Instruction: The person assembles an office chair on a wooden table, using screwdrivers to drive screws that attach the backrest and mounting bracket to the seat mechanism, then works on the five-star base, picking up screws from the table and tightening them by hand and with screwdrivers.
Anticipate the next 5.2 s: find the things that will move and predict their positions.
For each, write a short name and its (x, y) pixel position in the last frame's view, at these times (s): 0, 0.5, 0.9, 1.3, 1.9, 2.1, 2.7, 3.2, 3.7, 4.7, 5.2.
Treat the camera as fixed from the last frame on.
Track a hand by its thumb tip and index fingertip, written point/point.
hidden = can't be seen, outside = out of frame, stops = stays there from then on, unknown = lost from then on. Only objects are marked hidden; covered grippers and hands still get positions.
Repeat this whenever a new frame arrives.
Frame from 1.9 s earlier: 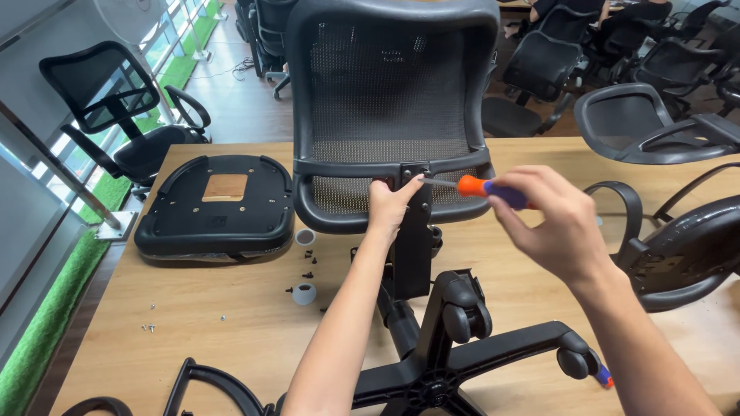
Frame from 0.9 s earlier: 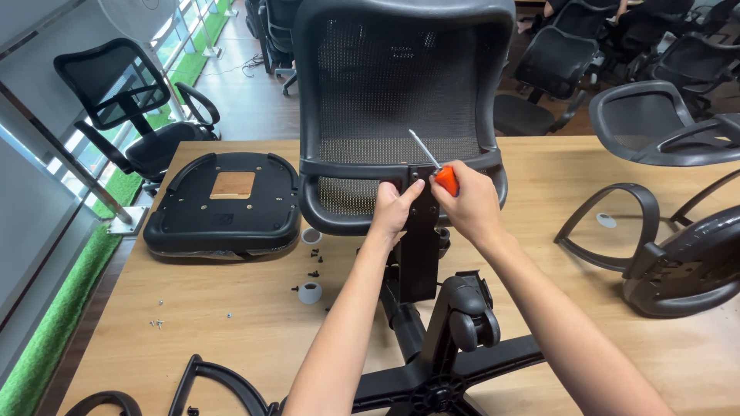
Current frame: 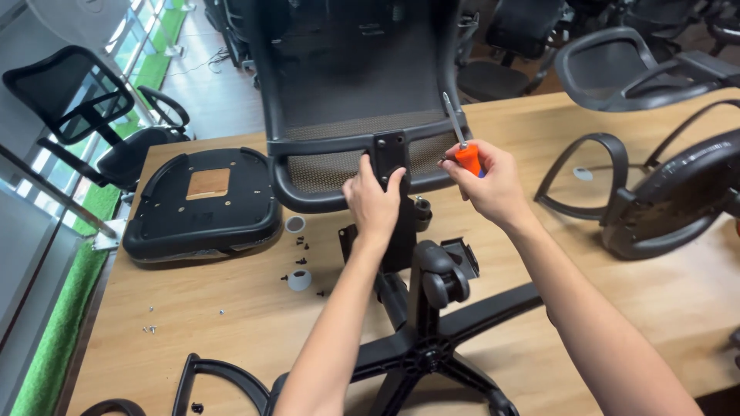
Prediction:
orange and blue screwdriver: (466, 153) (484, 203) (495, 231) (560, 249) (639, 361) (593, 378) (552, 381) (609, 322) (587, 262) (481, 223) (469, 217)
black mesh-back office chair with five-star base, no seat: (398, 208) (412, 241) (405, 244) (404, 248) (404, 248) (404, 248) (404, 248) (404, 248) (404, 248) (429, 240) (425, 230)
small black screw: (442, 163) (457, 215) (472, 243) (535, 264) (626, 366) (583, 381) (547, 381) stops
small black screw: (382, 142) (382, 142) (382, 142) (382, 142) (382, 142) (382, 142) (382, 142) (382, 142) (382, 142) (382, 142) (416, 186)
left hand: (401, 169)/(365, 155) (416, 231)/(384, 208) (398, 247)/(381, 219) (543, 285)/(545, 273) (612, 374)/(607, 368) (558, 378)/(556, 375) (528, 380)/(527, 371) (577, 339)/(574, 333) (608, 281)/(596, 280) (407, 182)/(421, 195) (399, 169)/(412, 177)
right hand: (444, 163)/(448, 159) (462, 213)/(463, 208) (476, 240)/(474, 235) (540, 261)/(534, 255) (625, 362)/(621, 359) (579, 381)/(580, 379) (545, 387)/(544, 379) (596, 322)/(593, 320) (583, 269)/(566, 259) (485, 239)/(489, 221) (471, 229)/(477, 215)

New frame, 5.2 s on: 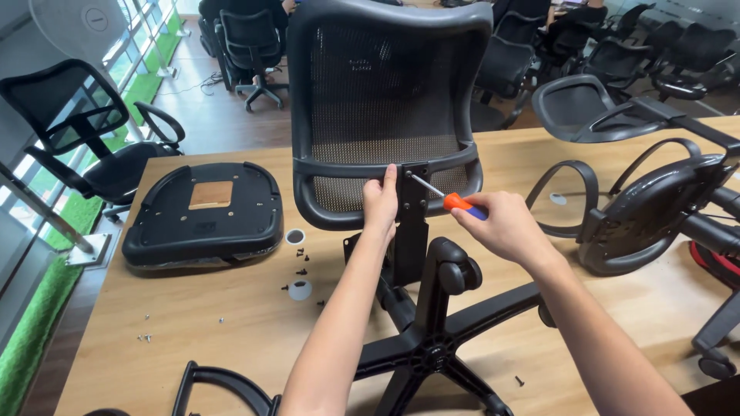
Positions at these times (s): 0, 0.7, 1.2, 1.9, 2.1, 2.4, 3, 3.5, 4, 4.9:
orange and blue screwdriver: (454, 203) (447, 200) (443, 192) (446, 183) (439, 179) (442, 178) (438, 181) (460, 176) stops
left hand: (391, 165)/(402, 173) (391, 164)/(401, 180) (392, 166)/(400, 178) (412, 178)/(404, 173) stops
right hand: (457, 213)/(462, 204) (450, 208)/(456, 203) (448, 190)/(448, 212) (457, 198)/(470, 195) (458, 194)/(447, 171) (462, 190)/(462, 180) (463, 192)/(455, 178) (472, 192)/(487, 178) (471, 192)/(486, 182) (469, 193)/(486, 184)

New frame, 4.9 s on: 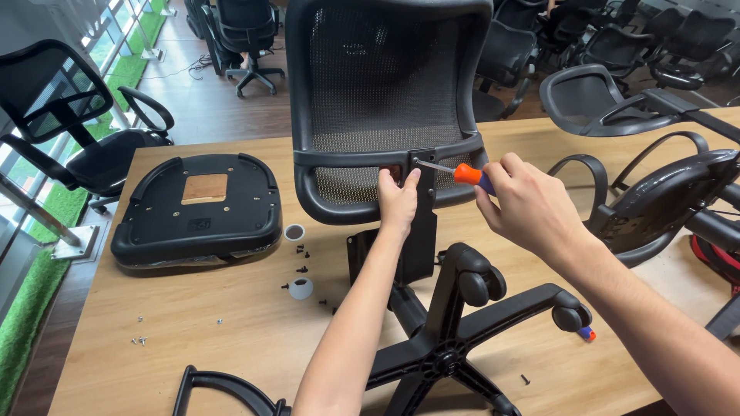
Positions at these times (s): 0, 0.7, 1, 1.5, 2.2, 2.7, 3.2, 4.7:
orange and blue screwdriver: (466, 174) (465, 175) (465, 176) (457, 169) (455, 178) (442, 180) (471, 168) (452, 163)
right hand: (478, 190)/(496, 180) (475, 190)/(493, 181) (477, 189)/(493, 184) (472, 180)/(484, 170) (460, 191)/(476, 172) (473, 184)/(480, 174) (483, 173)/(509, 174) (461, 179)/(471, 159)

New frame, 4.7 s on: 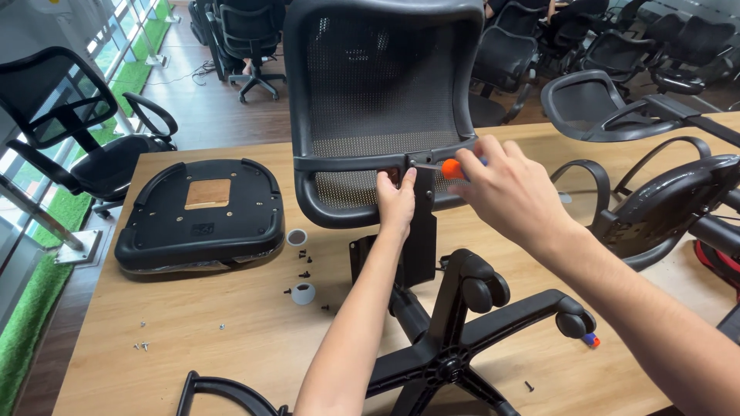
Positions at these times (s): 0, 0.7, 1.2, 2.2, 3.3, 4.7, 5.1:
orange and blue screwdriver: (452, 169) (450, 163) (444, 164) (437, 163) (443, 164) (418, 153) (398, 166)
right hand: (460, 184)/(471, 165) (458, 168)/(475, 153) (451, 171)/(464, 148) (450, 182)/(441, 154) (452, 174)/(462, 159) (410, 170)/(425, 163) (414, 183)/(411, 162)

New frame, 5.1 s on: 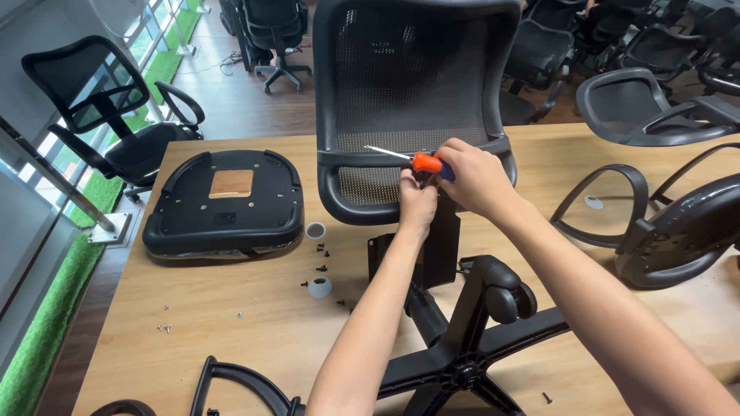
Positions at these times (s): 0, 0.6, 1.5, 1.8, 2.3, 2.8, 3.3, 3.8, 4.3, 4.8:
orange and blue screwdriver: (424, 163) (435, 153) (511, 191) (535, 205) (675, 219) (696, 330) (570, 381) (581, 370) (661, 289) (602, 260)
black mesh-back office chair with five-star base, no seat: (441, 223) (441, 221) (458, 247) (472, 249) (464, 259) stops
small black screw: hidden hidden hidden hidden (739, 284) (730, 355) (575, 398) (580, 396) (587, 394) (587, 394)
left hand: (438, 176)/(428, 163) (440, 168)/(431, 163) (462, 224)/(452, 220) (470, 228)/(450, 225) (656, 242)/(650, 237) (689, 363)/(693, 344) (562, 403)/(563, 393) (583, 397)/(586, 388) (701, 375)/(689, 358) (542, 239)/(539, 236)
right hand: (440, 181)/(438, 159) (445, 173)/(445, 156) (513, 218)/(509, 197) (535, 231)/(532, 212) (658, 250)/(648, 232) (688, 349)/(679, 341) (568, 396)/(568, 394) (581, 382)/(581, 379) (651, 303)/(648, 306) (602, 277)/(590, 277)

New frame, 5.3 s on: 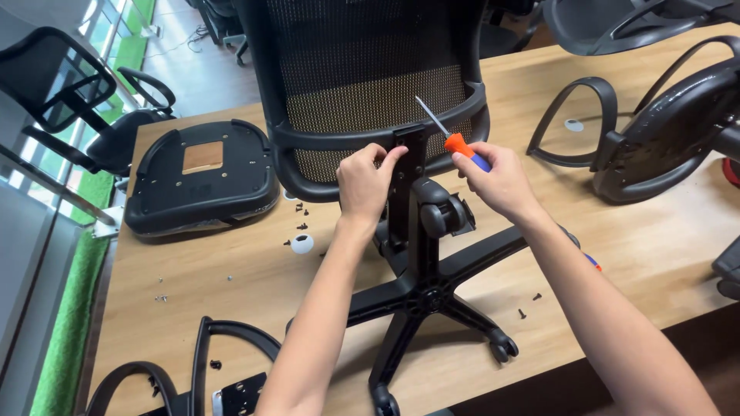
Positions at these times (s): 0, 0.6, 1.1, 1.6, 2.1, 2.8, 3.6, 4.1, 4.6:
orange and blue screwdriver: (457, 146) (444, 142) (434, 134) (432, 138) (430, 137) (423, 130) (410, 119) (426, 126) (428, 127)
black mesh-back office chair with five-star base, no seat: (407, 183) (389, 152) (389, 150) (390, 155) stops
left hand: (406, 151)/(388, 162) (371, 98)/(365, 109) (378, 106)/(372, 110) (378, 111)/(367, 116) (376, 110)/(370, 112) (378, 112)/(369, 111) (382, 116)/(373, 117) (385, 117)/(373, 114) (389, 127)/(372, 115)
right hand: (456, 157)/(455, 160) (452, 155)/(458, 140) (440, 144)/(449, 131) (438, 146)/(446, 137) (438, 145)/(446, 138) (425, 131)/(441, 133) (436, 121)/(426, 105) (438, 133)/(456, 124) (438, 136)/(455, 130)

